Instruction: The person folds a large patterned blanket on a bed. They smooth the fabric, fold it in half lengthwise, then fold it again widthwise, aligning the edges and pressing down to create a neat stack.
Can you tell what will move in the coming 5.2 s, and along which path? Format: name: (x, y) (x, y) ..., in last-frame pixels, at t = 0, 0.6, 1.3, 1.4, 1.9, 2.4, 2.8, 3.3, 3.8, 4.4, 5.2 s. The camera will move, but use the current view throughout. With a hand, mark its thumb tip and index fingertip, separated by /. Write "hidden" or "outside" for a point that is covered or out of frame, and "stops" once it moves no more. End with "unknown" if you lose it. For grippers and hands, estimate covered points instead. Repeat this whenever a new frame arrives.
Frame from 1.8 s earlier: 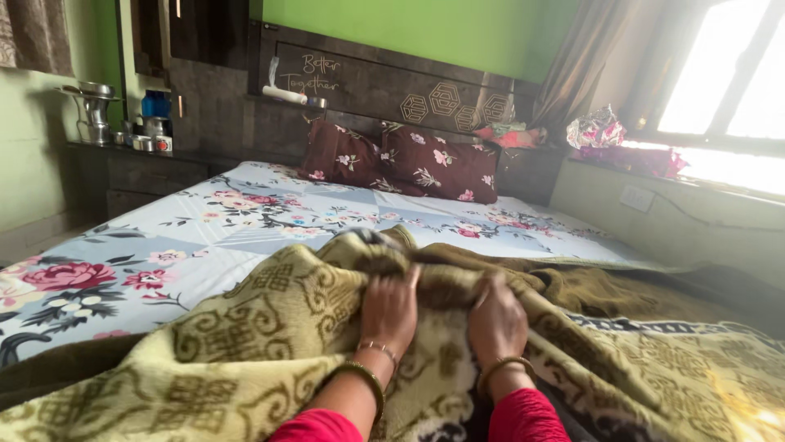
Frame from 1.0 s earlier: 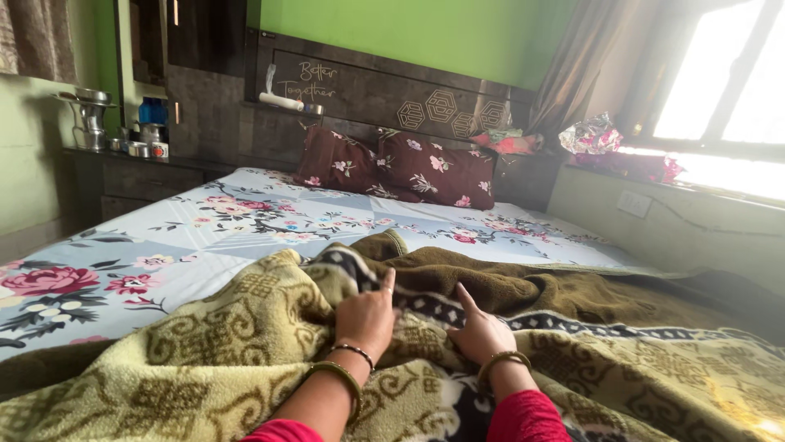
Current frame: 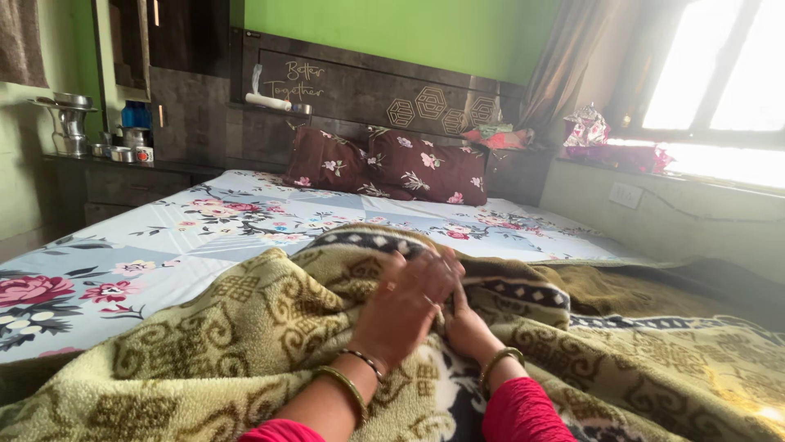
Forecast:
olive and black patterned blanket: (442, 374) (429, 375) (491, 386) (502, 395) (496, 371) (487, 362) (481, 380) (452, 345) (419, 349) (408, 357) (387, 335)
left hand: (437, 298)/(450, 257) (417, 312)/(407, 276) (474, 371)/(461, 352) (492, 367)/(488, 354) (479, 354)/(470, 352) (491, 328)/(488, 319) (482, 332)/(458, 292) (421, 285)/(408, 252) (413, 295)/(400, 284) (374, 303)/(348, 275) (372, 272)/(346, 238)
right hand: (453, 287)/(471, 257) (432, 325)/(443, 293) (492, 360)/(506, 334) (502, 364)/(506, 354) (504, 329)/(510, 332) (507, 311)/(510, 295) (483, 323)/(492, 293) (483, 315)/(489, 285) (428, 304)/(423, 266) (424, 310)/(425, 293) (391, 313)/(390, 297)

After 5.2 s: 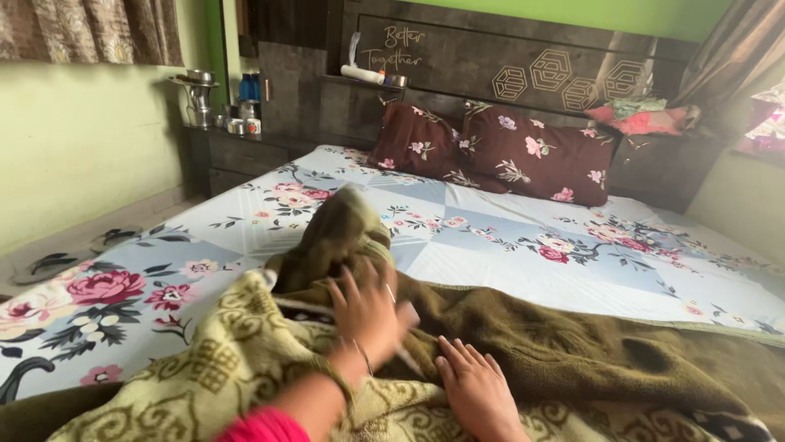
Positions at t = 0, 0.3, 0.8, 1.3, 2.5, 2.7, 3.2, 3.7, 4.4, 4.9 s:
olive and black patterned blanket: (423, 399) (429, 409) (432, 424) (448, 413) (470, 434) (468, 433) (469, 430) outside outside outside
left hand: (414, 306)/(386, 253) (419, 349)/(405, 330) (400, 342)/(392, 335) (417, 314)/(411, 294) (455, 369)/(447, 352) (458, 358)/(442, 334) (426, 332)/(402, 304) (401, 426)/(376, 373) outside unknown
right hand: (437, 364)/(442, 337) (444, 364)/(447, 337) (471, 371)/(496, 350) (485, 337)/(503, 303) (490, 385)/(496, 355) (500, 372)/(502, 362) (475, 362)/(486, 344) outside/(555, 439) outside unknown

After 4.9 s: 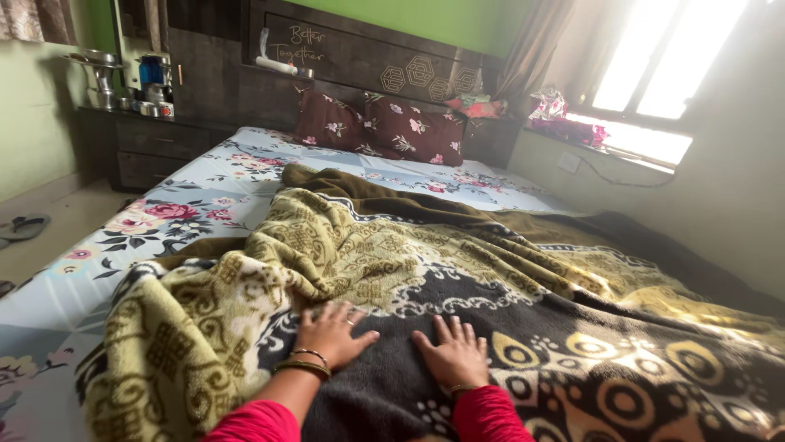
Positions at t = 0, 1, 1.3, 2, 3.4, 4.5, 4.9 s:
left hand: (376, 334)/(363, 308) (356, 359)/(339, 322) (347, 329)/(339, 302) (372, 287)/(372, 271) (349, 299)/(333, 282) (354, 362)/(341, 317) (360, 358)/(342, 312)
right hand: (414, 334)/(439, 313) (366, 370)/(370, 339) (362, 346)/(366, 319) (374, 290)/(382, 275) (356, 301)/(371, 281) (358, 350)/(385, 319) (364, 351)/(388, 317)

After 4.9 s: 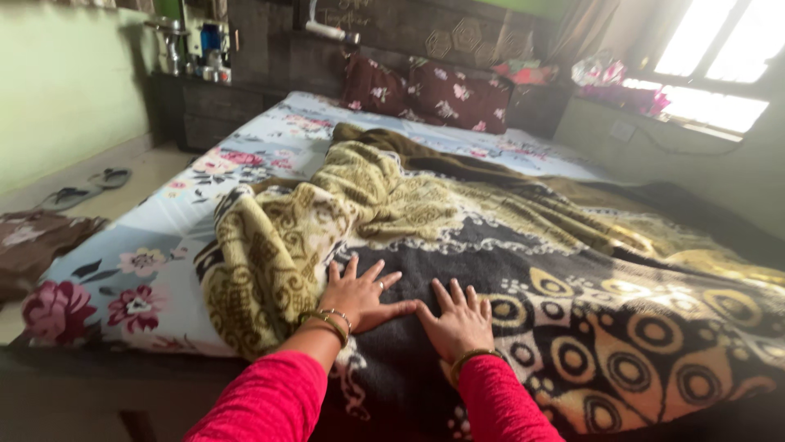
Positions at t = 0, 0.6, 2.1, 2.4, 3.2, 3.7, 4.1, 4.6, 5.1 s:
olive and black patterned blanket: (485, 239) (485, 239) (485, 239) (485, 239) (485, 239) (485, 239) (451, 229) (437, 233) (431, 246)
left hand: (415, 311)/(397, 271) (408, 304)/(391, 268) (370, 312)/(378, 296) (374, 310)/(380, 295) (363, 290)/(372, 282) (361, 295)/(369, 288) (287, 247)/(303, 216) (260, 232)/(269, 213) (215, 216)/(265, 240)
right hand: (417, 307)/(439, 280) (415, 293)/(436, 282) (376, 312)/(407, 288) (380, 314)/(411, 291) (373, 283)/(398, 291) (376, 284)/(404, 290) (303, 255)/(329, 239) (285, 265)/(314, 238) (196, 270)/(259, 216)

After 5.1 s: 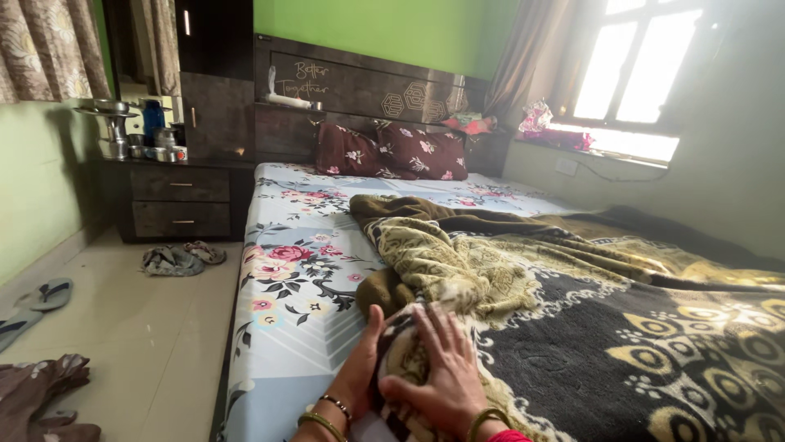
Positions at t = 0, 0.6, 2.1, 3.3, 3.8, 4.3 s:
olive and black patterned blanket: (546, 295) (530, 286) (516, 279) (503, 270) (506, 270) (496, 268)
left hand: (374, 313)/(421, 326) (391, 314)/(411, 340) (362, 357)/(348, 335) (385, 292)/(337, 265) (403, 294)/(386, 296) (307, 246)/(291, 248)
right hand: (385, 378)/(419, 303) (457, 325)/(444, 337) (393, 306)/(426, 294) (406, 271)/(411, 275) (430, 262)/(413, 264) (405, 288)/(414, 273)

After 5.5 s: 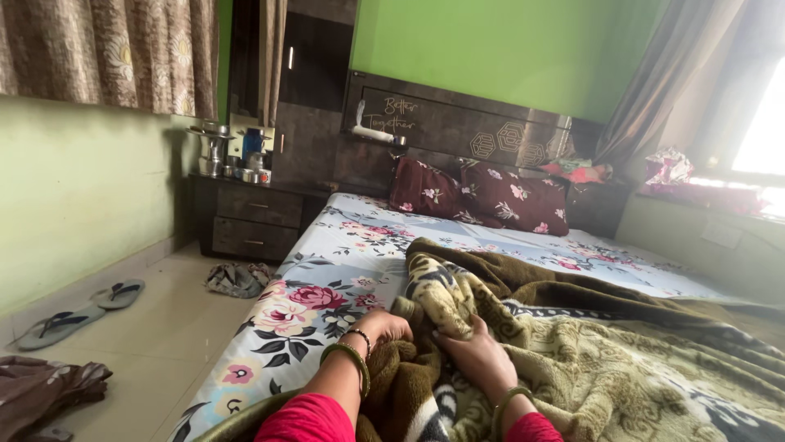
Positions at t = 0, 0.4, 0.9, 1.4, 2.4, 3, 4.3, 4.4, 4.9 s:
olive and black patterned blanket: (589, 374) (572, 374) (580, 377) (602, 399) outside outside outside outside outside
left hand: (408, 345)/(395, 317) (353, 267)/(339, 242) (411, 360)/(408, 343) (425, 408)/(420, 383) outside outside outside outside outside/(42, 403)
right hand: (441, 339)/(479, 317) (450, 346)/(448, 304) (430, 362)/(435, 338) (420, 398)/(413, 388) outside outside outside outside outside

